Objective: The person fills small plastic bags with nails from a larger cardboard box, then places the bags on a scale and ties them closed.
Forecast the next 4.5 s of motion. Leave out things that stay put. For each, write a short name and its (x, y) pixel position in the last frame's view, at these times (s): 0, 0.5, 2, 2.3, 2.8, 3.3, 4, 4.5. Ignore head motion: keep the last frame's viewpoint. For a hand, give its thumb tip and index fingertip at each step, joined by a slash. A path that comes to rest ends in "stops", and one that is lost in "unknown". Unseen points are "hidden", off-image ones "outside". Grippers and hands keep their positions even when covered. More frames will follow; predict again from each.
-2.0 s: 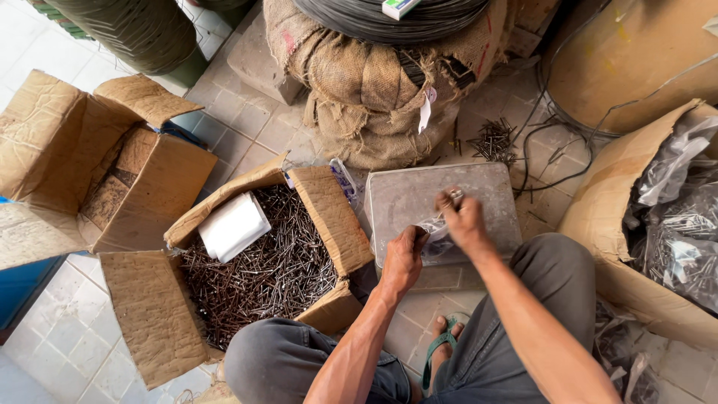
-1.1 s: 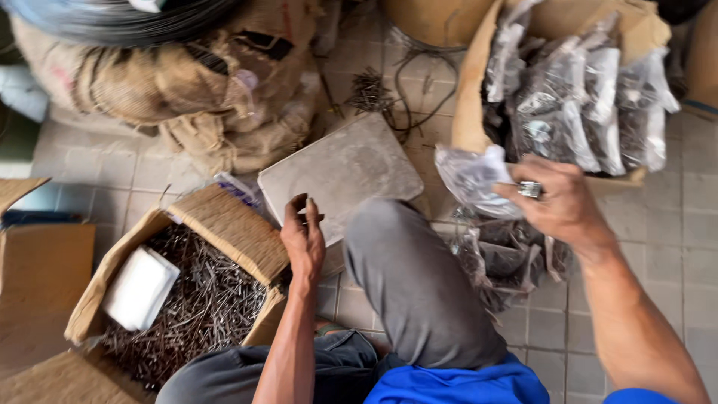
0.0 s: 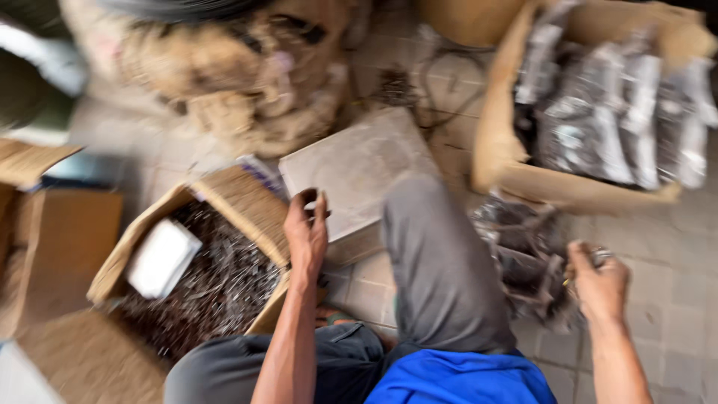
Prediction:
clear plastic bag: hidden hidden (192, 315) (199, 288) (153, 301) (151, 295) (166, 303) (162, 314)
small metal stapler: (598, 258) (252, 272) hidden hidden (249, 273) stops
left hand: (322, 196)/(318, 192) (159, 254)/(146, 259) (123, 312)/(188, 279) (155, 303)/(169, 305) (157, 295)/(161, 313) (123, 303)/(146, 306) (187, 300)/(177, 296) (178, 311)/(184, 301)
right hand: (575, 244)/(573, 254) (254, 291)/(243, 267) (195, 277)/(191, 287) (211, 254)/(206, 254) (118, 315)/(147, 297) (157, 259)/(156, 258) (167, 275)/(176, 255) (236, 271)/(231, 224)

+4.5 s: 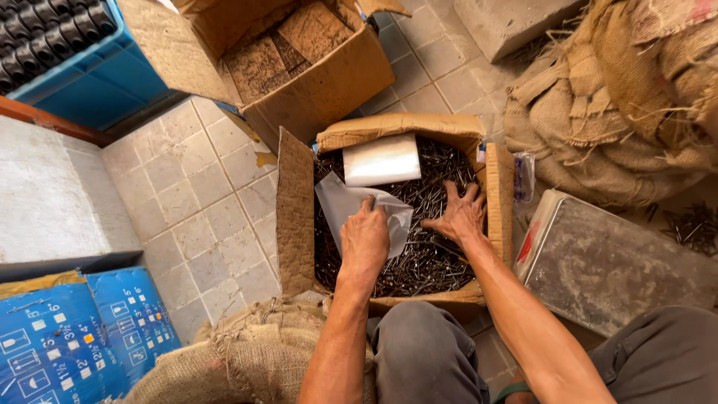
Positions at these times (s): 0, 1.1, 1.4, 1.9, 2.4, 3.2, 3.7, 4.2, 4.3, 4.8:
clear plastic bag: (359, 210) (360, 210) (359, 211) (362, 212) (361, 211) (359, 204) (366, 205) (386, 207) (382, 206) (373, 209)
handful of nails: hidden hidden hidden hidden (449, 208) (415, 223) (419, 215) hidden hidden hidden
left hand: (375, 222)/(381, 217) (376, 231)/(382, 219) (380, 231)/(386, 218) (383, 232)/(386, 222) (382, 233)/(385, 224) (382, 232)/(395, 207) (396, 238)/(411, 207) (381, 233)/(396, 198) (375, 229)/(384, 196) (377, 238)/(383, 204)
right hand: (417, 226)/(446, 186) (429, 237)/(435, 203) (437, 224)/(440, 198) (442, 222)/(441, 197) (441, 228)/(440, 206) (418, 228)/(404, 209) (418, 212)/(411, 203) (419, 215)/(418, 219) (443, 201)/(441, 206) (406, 238)/(424, 192)

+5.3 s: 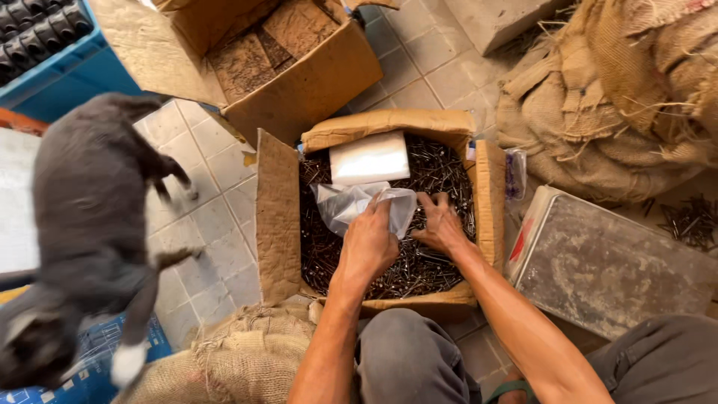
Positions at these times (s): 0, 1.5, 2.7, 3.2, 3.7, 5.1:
left hand: (386, 235)/(391, 195) (382, 236)/(385, 197) (384, 237)/(396, 200) (348, 221)/(347, 184) (374, 229)/(379, 190) (387, 240)/(396, 200)
right hand: (413, 237)/(415, 198) (422, 237)/(422, 217) (393, 210)/(391, 203) (413, 222)/(431, 192) (405, 265)/(416, 209) (410, 261)/(418, 226)

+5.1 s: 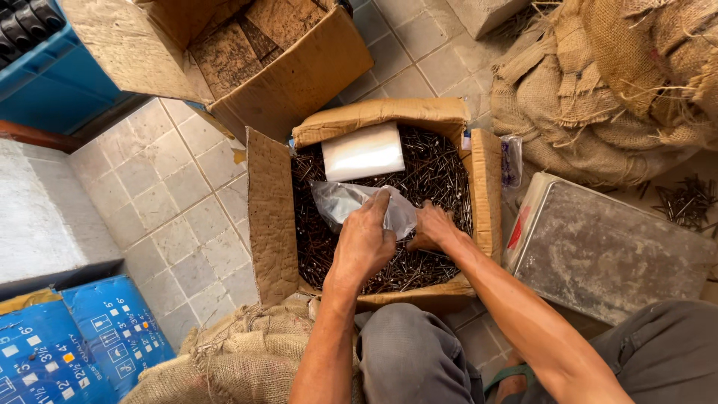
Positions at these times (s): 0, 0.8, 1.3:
right hand: (406, 253)/(412, 218) (401, 248)/(406, 214) (419, 239)/(406, 211)

